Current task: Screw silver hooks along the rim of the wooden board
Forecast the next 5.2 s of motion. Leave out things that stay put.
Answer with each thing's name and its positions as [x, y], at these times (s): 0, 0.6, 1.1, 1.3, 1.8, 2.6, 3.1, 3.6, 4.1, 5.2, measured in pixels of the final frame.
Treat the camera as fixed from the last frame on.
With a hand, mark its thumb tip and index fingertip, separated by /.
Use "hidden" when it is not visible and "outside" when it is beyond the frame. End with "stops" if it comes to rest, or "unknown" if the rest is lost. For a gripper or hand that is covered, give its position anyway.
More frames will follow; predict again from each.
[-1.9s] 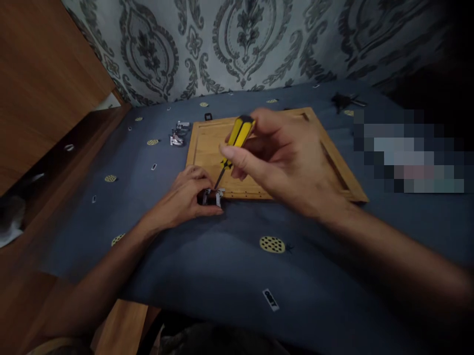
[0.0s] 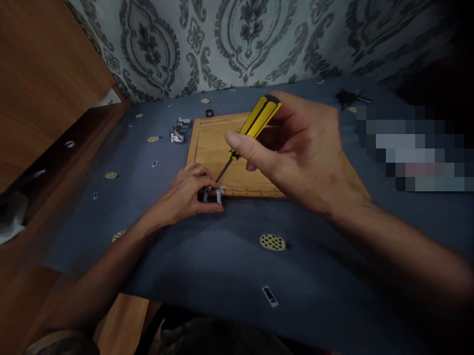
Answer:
yellow and black screwdriver: [247, 136] [234, 155] [232, 154] [229, 157] [259, 125] [232, 155] [227, 158] [264, 118] [236, 151] [228, 160]
right hand: [205, 141]/[247, 146] [203, 158]/[239, 158] [208, 170]/[222, 150] [211, 168]/[220, 164] [211, 122]/[273, 138] [210, 154]/[231, 158] [214, 166]/[225, 167] [220, 118]/[271, 137] [203, 147]/[241, 155] [201, 161]/[232, 161]

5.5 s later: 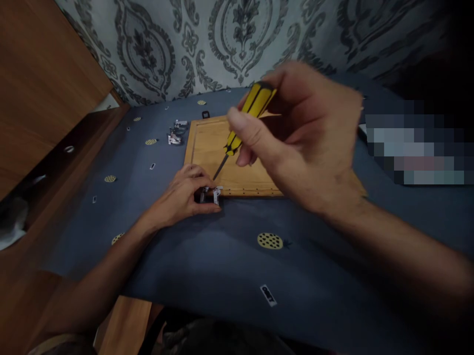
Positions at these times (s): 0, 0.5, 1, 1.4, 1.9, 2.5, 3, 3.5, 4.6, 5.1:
yellow and black screwdriver: [243, 125] [228, 152] [221, 157] [220, 160] [235, 141] [224, 155] stops
right hand: [206, 118]/[251, 130] [200, 144]/[232, 149] [200, 158]/[225, 155] [201, 159]/[233, 156] [201, 129]/[254, 135] [196, 151]/[236, 152] [205, 162]/[224, 163] [195, 161]/[240, 164] [206, 151]/[234, 157] [202, 157]/[229, 157]

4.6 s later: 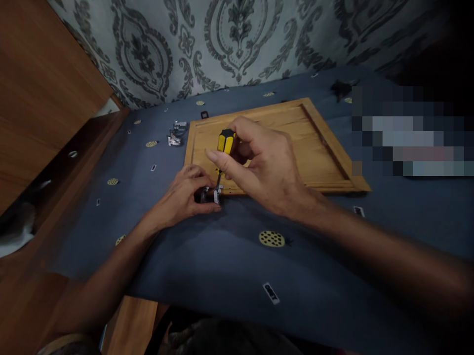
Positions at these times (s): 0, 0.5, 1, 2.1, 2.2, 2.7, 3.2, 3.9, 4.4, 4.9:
yellow and black screwdriver: [223, 155] [221, 157] [220, 158] [225, 151] [225, 152] [223, 154] [218, 156] [232, 139] [225, 150] [223, 154]
right hand: [204, 150]/[232, 155] [201, 157]/[227, 156] [203, 163]/[225, 165] [203, 148]/[234, 154] [203, 149]/[233, 155] [202, 154]/[234, 158] [203, 157]/[229, 164] [205, 133]/[246, 143] [204, 146]/[233, 152] [205, 153]/[234, 155]

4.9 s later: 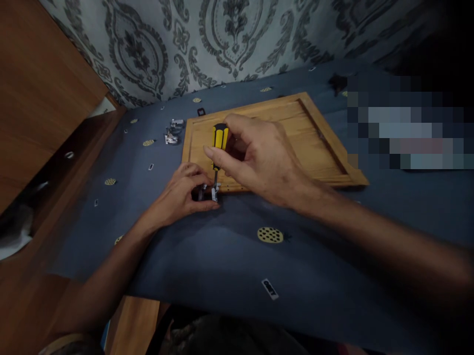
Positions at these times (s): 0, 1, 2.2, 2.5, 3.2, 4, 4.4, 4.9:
right hand: [201, 150]/[229, 152] [196, 149]/[227, 158] [200, 147]/[224, 154] [197, 150]/[229, 157] [191, 157]/[227, 156] [202, 139]/[221, 142] [205, 144]/[222, 148] [200, 149]/[218, 150]

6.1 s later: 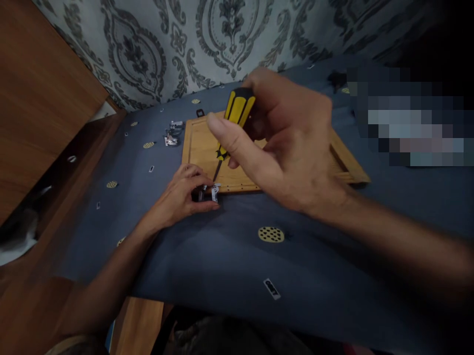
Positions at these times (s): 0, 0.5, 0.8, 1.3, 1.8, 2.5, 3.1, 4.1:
yellow and black screwdriver: [232, 128] [220, 149] [220, 150] [218, 154] [215, 154] [223, 133] [218, 148] [216, 152]
right hand: [190, 121]/[240, 136] [188, 138]/[232, 152] [197, 143]/[234, 152] [198, 148]/[227, 155] [200, 157]/[215, 162] [193, 123]/[234, 138] [195, 143]/[229, 151] [200, 152]/[225, 155]

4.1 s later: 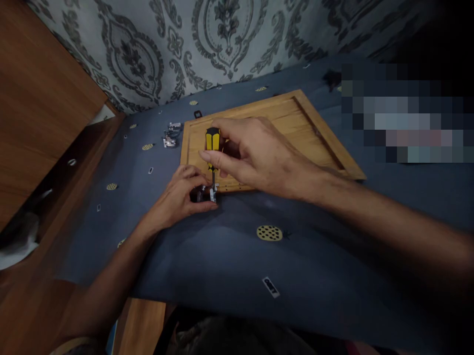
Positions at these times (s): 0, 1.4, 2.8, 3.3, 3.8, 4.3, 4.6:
yellow and black screwdriver: [213, 153] [217, 138] [215, 154] [216, 159] [208, 163] [235, 114] [243, 141]
right hand: [197, 153]/[221, 156] [190, 140]/[225, 144] [199, 154]/[223, 154] [203, 166]/[216, 166] [193, 167]/[216, 168] [201, 111]/[234, 131] [216, 143]/[239, 153]

